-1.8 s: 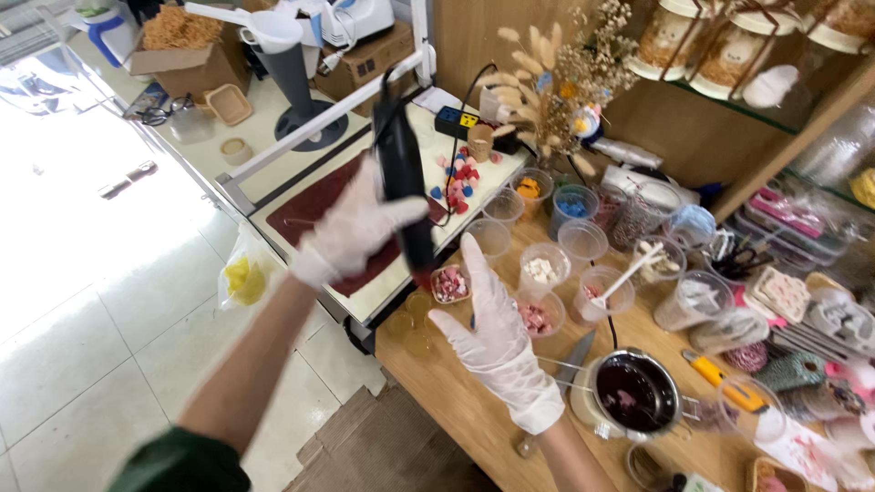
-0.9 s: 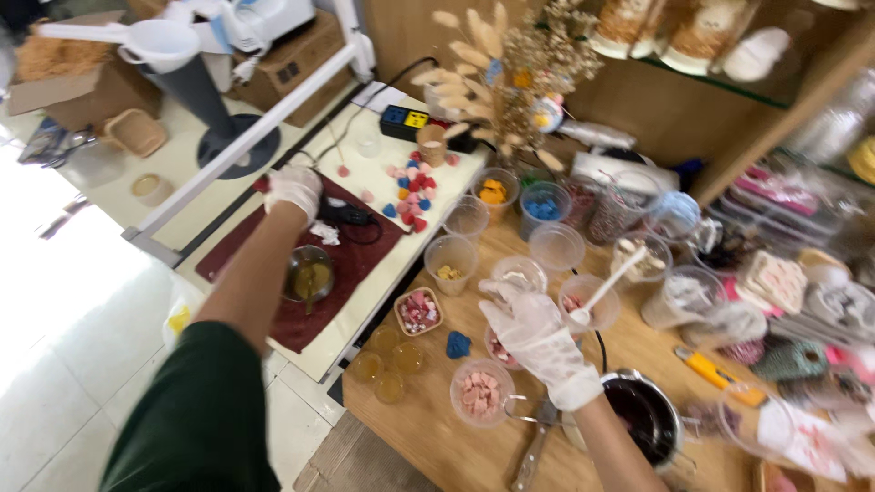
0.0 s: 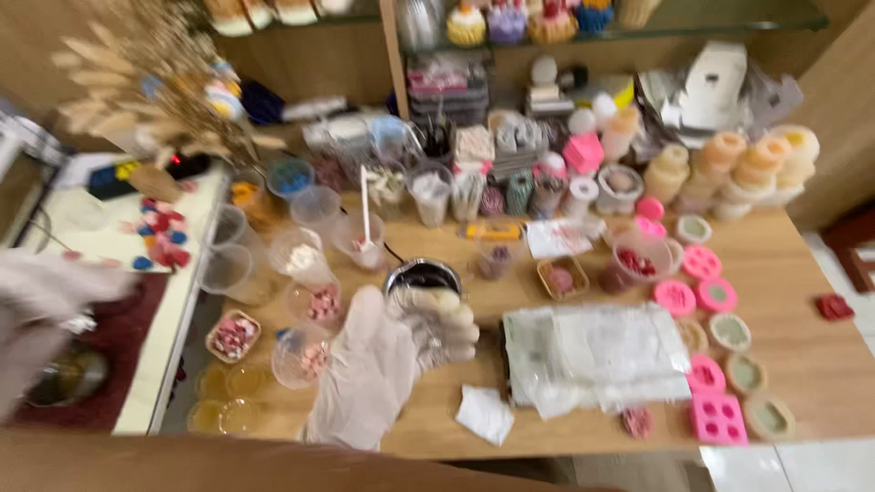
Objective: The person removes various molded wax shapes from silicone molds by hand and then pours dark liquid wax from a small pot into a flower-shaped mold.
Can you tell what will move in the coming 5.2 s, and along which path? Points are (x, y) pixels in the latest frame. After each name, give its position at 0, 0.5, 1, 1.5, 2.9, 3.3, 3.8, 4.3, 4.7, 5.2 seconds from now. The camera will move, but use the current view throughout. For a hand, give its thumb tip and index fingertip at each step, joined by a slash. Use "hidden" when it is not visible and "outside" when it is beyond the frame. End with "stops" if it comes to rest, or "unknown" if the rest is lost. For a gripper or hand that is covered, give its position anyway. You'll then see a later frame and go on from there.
white round daisy silicone mold: (729, 331) (729, 331) (677, 289) (647, 280) (393, 329) (427, 346) (421, 332) (414, 348) (413, 353) (407, 352)
green wax daisy: (729, 331) (729, 331) (678, 287) (648, 279) (393, 324) (428, 342) (420, 332) (412, 349) (411, 354) (406, 352)
left hand: (376, 348)/(389, 357) (400, 327)/(421, 325) (455, 331)/(464, 333) (479, 323)/(497, 327) (368, 318)/(388, 320) (417, 323)/(431, 329) (386, 313)/(410, 325) (391, 328)/(413, 334) (382, 334)/(405, 325) (386, 338)/(409, 327)
right hand: (266, 262)/(273, 245) (639, 246)/(642, 238) (653, 298)/(682, 278) (665, 268)/(653, 266) (391, 331)/(387, 316) (427, 352)/(418, 330) (424, 326)/(419, 310) (420, 330)/(411, 316) (419, 332)/(409, 320) (414, 337)/(402, 321)

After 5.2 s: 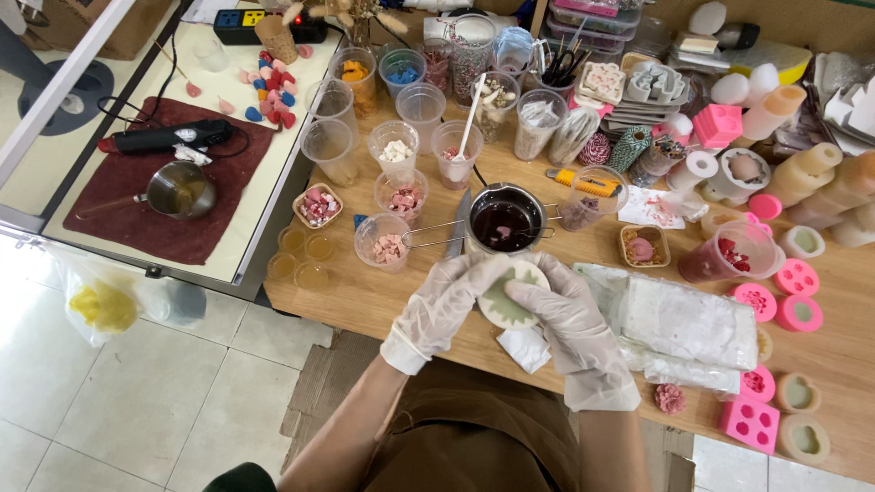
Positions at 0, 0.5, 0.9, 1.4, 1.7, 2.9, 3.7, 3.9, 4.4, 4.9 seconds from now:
white round daisy silicone mold: (513, 294) (536, 297) (533, 303) (531, 286) (531, 290) (510, 299) (499, 310) (487, 308) (492, 261) (495, 276)
green wax daisy: (513, 294) (536, 298) (532, 305) (531, 284) (531, 289) (508, 299) (499, 308) (486, 305) (492, 261) (495, 274)
left hand: (494, 273)/(514, 273) (488, 259)/(505, 266) (504, 273)/(522, 273) (502, 267)/(511, 269) (499, 274)/(510, 276) (474, 267)/(498, 267) (456, 283)/(476, 267) (443, 281)/(460, 264) (461, 252)/(475, 259) (452, 258)/(467, 253)
right hand: (517, 284)/(508, 265) (545, 277)/(532, 269) (542, 284)/(528, 273) (527, 294)/(516, 266) (535, 293)/(523, 265) (524, 288)/(506, 272) (516, 266)/(497, 275) (506, 266)/(497, 276) (524, 269)/(506, 265) (533, 279)/(510, 265)

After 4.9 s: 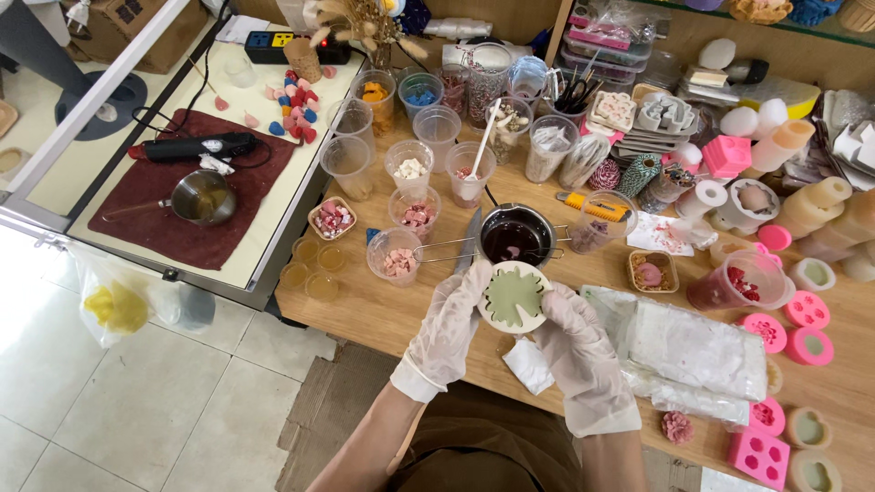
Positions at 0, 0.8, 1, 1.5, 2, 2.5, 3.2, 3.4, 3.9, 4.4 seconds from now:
white round daisy silicone mold: (514, 297) (536, 316) (538, 315) (529, 359) (515, 313) (509, 314) (537, 299) (542, 300) (535, 299) (522, 308)
green wax daisy: (514, 295) (536, 315) (538, 313) (529, 356) (515, 310) (509, 312) (538, 299) (543, 300) (535, 299) (522, 308)
left hand: (472, 277)/(486, 273) (500, 290)/(512, 277) (504, 292)/(514, 284) (521, 320)/(527, 318) (480, 278)/(491, 272) (480, 293)/(485, 259) (510, 299)/(528, 292) (515, 301)/(532, 294) (505, 291)/(523, 283) (494, 289)/(509, 288)
right hand: (552, 302)/(529, 287) (572, 305)/(547, 294) (577, 295)/(557, 288) (556, 327)/(546, 326) (564, 307)/(547, 301) (558, 305)/(543, 297) (585, 291)/(556, 293) (589, 293)/(555, 291) (579, 301)/(551, 294) (553, 324)/(539, 300)

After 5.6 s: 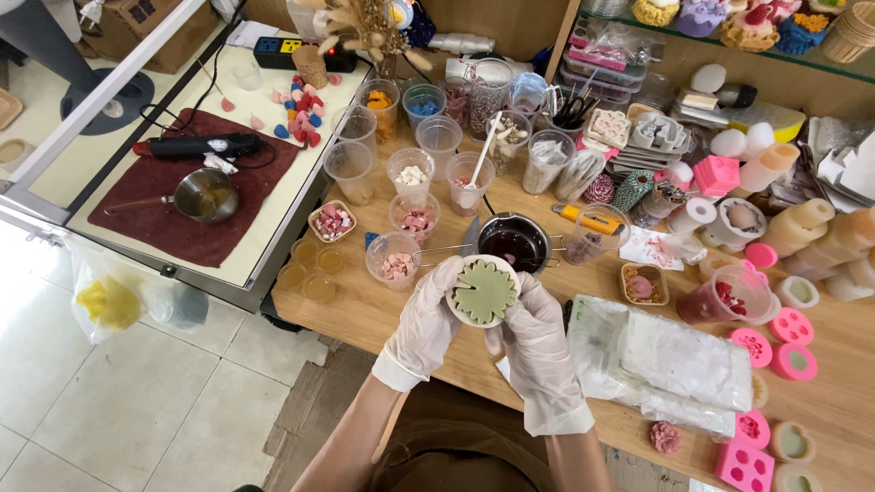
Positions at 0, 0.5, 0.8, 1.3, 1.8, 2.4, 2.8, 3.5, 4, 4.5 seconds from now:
white round daisy silicone mold: (483, 291) (484, 290) (502, 285) (508, 306) (545, 293) (479, 356) stops
green wax daisy: (483, 291) (471, 305) (485, 305) (485, 311) (484, 317) (434, 297) (433, 296) (676, 370) stops
beige round silicone mold: (797, 482) (797, 482) (797, 482) (797, 482) (797, 482) (797, 482) (797, 482) (797, 482) (797, 482) outside
thick green wax flower: (798, 485) (798, 485) (798, 485) (798, 485) (798, 485) (798, 485) (798, 485) (798, 485) (798, 485) outside
left hand: (448, 266)/(478, 269) (457, 268)/(491, 263) (468, 267)/(515, 271) (481, 304)/(494, 250) (496, 310)/(498, 256) (385, 256)/(453, 242) (386, 251)/(449, 235) (620, 335)/(635, 306) (576, 280)/(598, 290) (601, 306)/(617, 309)
right hand: (506, 297)/(500, 291) (490, 301)/(498, 281) (498, 299)/(517, 286) (487, 328)/(509, 284) (567, 284)/(543, 270) (495, 350)/(496, 344) (488, 334)/(485, 325) (657, 372)/(709, 351) (797, 486)/outside (780, 490)/outside

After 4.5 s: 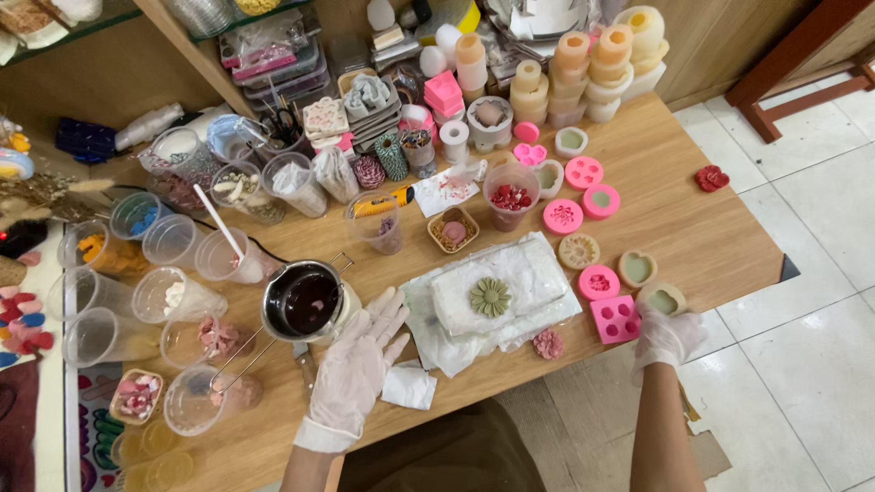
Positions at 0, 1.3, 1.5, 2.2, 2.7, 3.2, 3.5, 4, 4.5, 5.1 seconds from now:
beige round silicone mold: (660, 302) (317, 372) (298, 381) (223, 441) (251, 431) (254, 406) (251, 387) (230, 398) (263, 368) (285, 372)
thick green wax flower: (660, 301) (303, 380) (282, 389) (188, 458) (229, 450) (242, 427) (233, 421) (218, 436) (252, 409) (268, 404)
left hand: (360, 315)/(393, 294) (278, 370)/(268, 335) (242, 380)/(246, 347) (141, 439)/(162, 425) (161, 431)/(175, 392) (196, 420)/(200, 367) (191, 413)/(229, 357) (249, 417)/(225, 369) (269, 423)/(231, 363) (289, 421)/(259, 374)
right hand: (636, 300)/(683, 312) (321, 342)/(317, 327) (307, 349)/(298, 336) (246, 439)/(197, 387) (254, 405)/(250, 351) (261, 383)/(249, 348) (257, 390)/(224, 374) (259, 404)/(202, 398) (286, 362)/(275, 339) (301, 377)/(285, 346)

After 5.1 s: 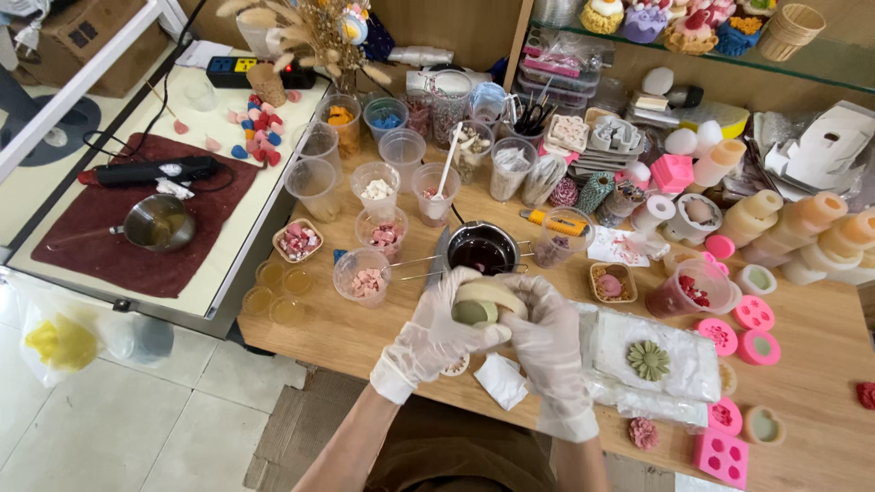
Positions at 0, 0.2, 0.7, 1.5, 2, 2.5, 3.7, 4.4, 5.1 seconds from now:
beige round silicone mold: (489, 299) (494, 304) (471, 300) (446, 277) (449, 289) (468, 292) (820, 430) (804, 400) (804, 400)
thick green wax flower: (474, 313) (492, 313) (456, 310) (450, 298) (516, 277) (610, 349) (612, 333) (612, 333) hidden
round pink mold with green wax: (759, 347) (759, 347) (759, 347) (759, 347) (759, 347) (759, 347) (759, 347) (757, 339) (648, 290)
left hand: (504, 337)/(490, 287) (492, 305)/(494, 285) (432, 270)/(459, 272) (422, 264)/(441, 262) (439, 271)/(442, 271) (447, 281)/(456, 276) (611, 316)/(618, 323) (561, 295)/(568, 302) (564, 274)/(577, 286)
right hand: (501, 312)/(500, 281) (515, 315)/(513, 279) (491, 314)/(493, 283) (479, 299)/(470, 274) (526, 277)/(521, 265) (597, 359)/(609, 340) (799, 410)/(849, 432) (724, 353)/(791, 334) (642, 318)/(688, 283)

